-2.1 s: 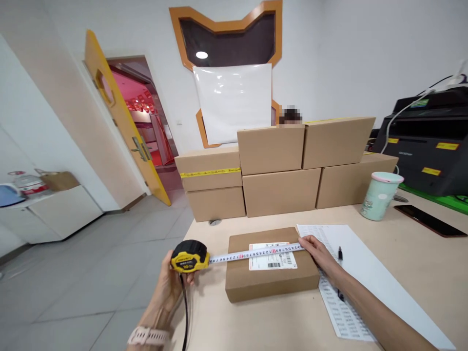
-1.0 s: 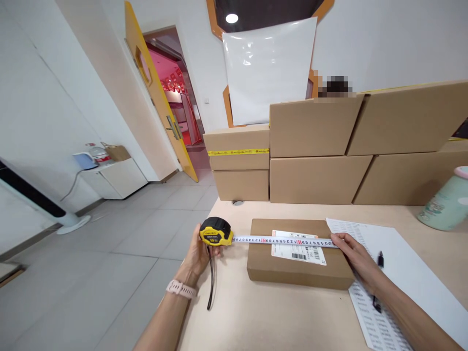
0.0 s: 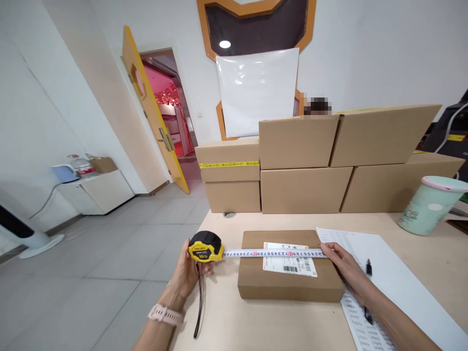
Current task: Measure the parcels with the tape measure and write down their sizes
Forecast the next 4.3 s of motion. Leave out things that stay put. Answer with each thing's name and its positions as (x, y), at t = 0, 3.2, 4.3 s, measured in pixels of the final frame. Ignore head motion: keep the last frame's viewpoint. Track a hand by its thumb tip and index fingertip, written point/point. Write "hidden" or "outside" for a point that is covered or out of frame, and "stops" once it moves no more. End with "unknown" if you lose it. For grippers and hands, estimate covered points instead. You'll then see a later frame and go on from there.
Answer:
yellow and black tape measure: (205, 247) (302, 325) outside
left hand: (194, 240)/(211, 248) (299, 302)/(315, 302) outside/(302, 303)
right hand: (322, 243)/(323, 253) (280, 226)/(290, 230) (283, 228)/(292, 232)

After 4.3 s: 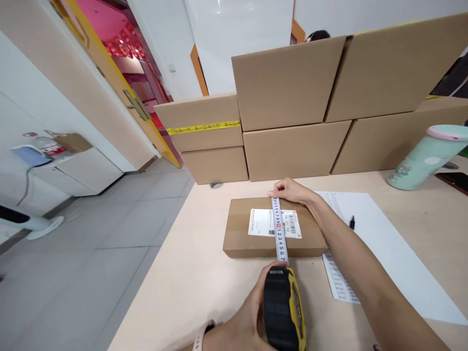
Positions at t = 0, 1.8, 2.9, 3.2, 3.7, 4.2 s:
yellow and black tape measure: (284, 308) (284, 309) (285, 310) (286, 310) (280, 307) (206, 252)
left hand: outside/(281, 264) (276, 317)/(285, 266) outside/(284, 269) outside/(285, 269) outside/(279, 264) (197, 264)/(204, 223)
right hand: (267, 196)/(277, 199) (267, 194)/(279, 199) (268, 194)/(278, 199) (268, 194)/(277, 199) (273, 178)/(271, 185) (324, 213)/(311, 201)

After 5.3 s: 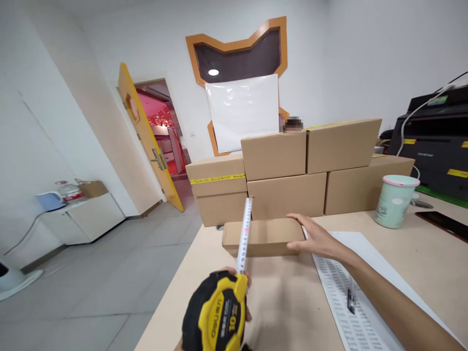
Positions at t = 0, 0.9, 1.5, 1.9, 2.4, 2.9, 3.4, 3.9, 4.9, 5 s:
yellow and black tape measure: (216, 314) (238, 298) (240, 292) (231, 284) (243, 288) (243, 290) (243, 291) (243, 292) (270, 318) (270, 319)
black and clear pen: (350, 295) (350, 295) (350, 295) (350, 295) (350, 295) (350, 295) (350, 295) (350, 295) (350, 295) (345, 276)
left hand: (211, 296)/(229, 269) (212, 322)/(236, 266) (218, 304)/(239, 261) (207, 279)/(232, 256) (226, 283)/(243, 252) (227, 285)/(244, 255) (227, 287)/(245, 256) (228, 290)/(247, 256) (274, 342)/(271, 281) (272, 342)/(272, 283)
right hand: (291, 245)/(287, 217) (270, 203)/(260, 207) (262, 205)/(257, 215) (263, 202)/(259, 212) (263, 198)/(259, 212) (264, 199)/(259, 212) (264, 200)/(259, 212) (264, 200)/(259, 213) (333, 259)/(340, 267) (344, 265)/(350, 267)

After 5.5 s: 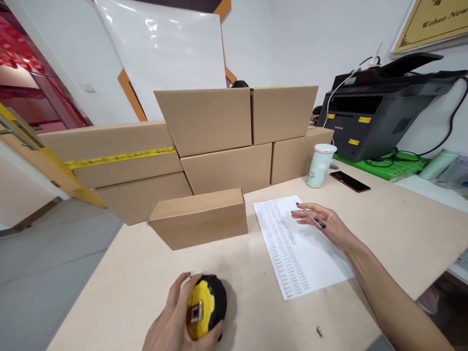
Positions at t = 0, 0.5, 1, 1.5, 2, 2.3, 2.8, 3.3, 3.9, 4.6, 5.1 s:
yellow and black tape measure: (205, 307) (202, 296) stops
black and clear pen: (312, 216) (322, 234) (337, 235) (332, 226) (322, 227) stops
left hand: (212, 315)/(202, 278) (210, 296)/(198, 269) (330, 317)/(309, 269) (324, 302)/(306, 256) (328, 304)/(306, 257) stops
right hand: (306, 215)/(297, 208) (306, 226)/(295, 225) (296, 232)/(300, 233) (295, 233)/(304, 239) (294, 236)/(303, 242) stops

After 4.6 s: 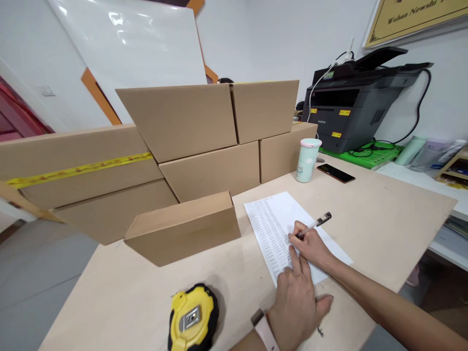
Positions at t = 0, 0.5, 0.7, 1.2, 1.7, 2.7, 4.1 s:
black and clear pen: (314, 225) (314, 224) (314, 224) (316, 222) (314, 223) (318, 233) (299, 263)
right hand: (291, 236)/(299, 240) (292, 236)/(300, 240) (292, 235)/(300, 239) (293, 235)/(301, 239) (293, 235)/(301, 239) (296, 225)/(298, 228) (265, 226)/(259, 208)

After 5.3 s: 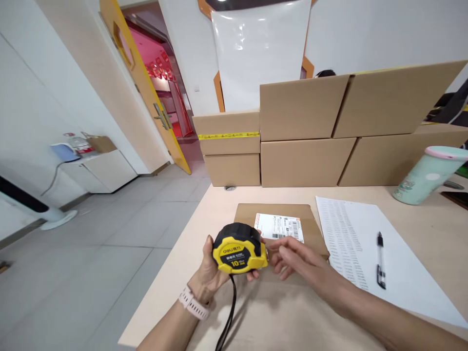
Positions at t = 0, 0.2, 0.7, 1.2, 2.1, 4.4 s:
yellow and black tape measure: (239, 250) (238, 251) (200, 219) (203, 209) (200, 213) (312, 281)
left hand: (213, 235)/(256, 239) (218, 245)/(255, 241) (182, 209)/(203, 208) (201, 214)/(204, 209) (189, 212)/(200, 209) (279, 300)/(290, 277)
right hand: (283, 250)/(276, 258) (272, 237)/(266, 253) (331, 202)/(337, 206) (319, 218)/(320, 227) (316, 223)/(318, 229) (275, 196)/(277, 201)

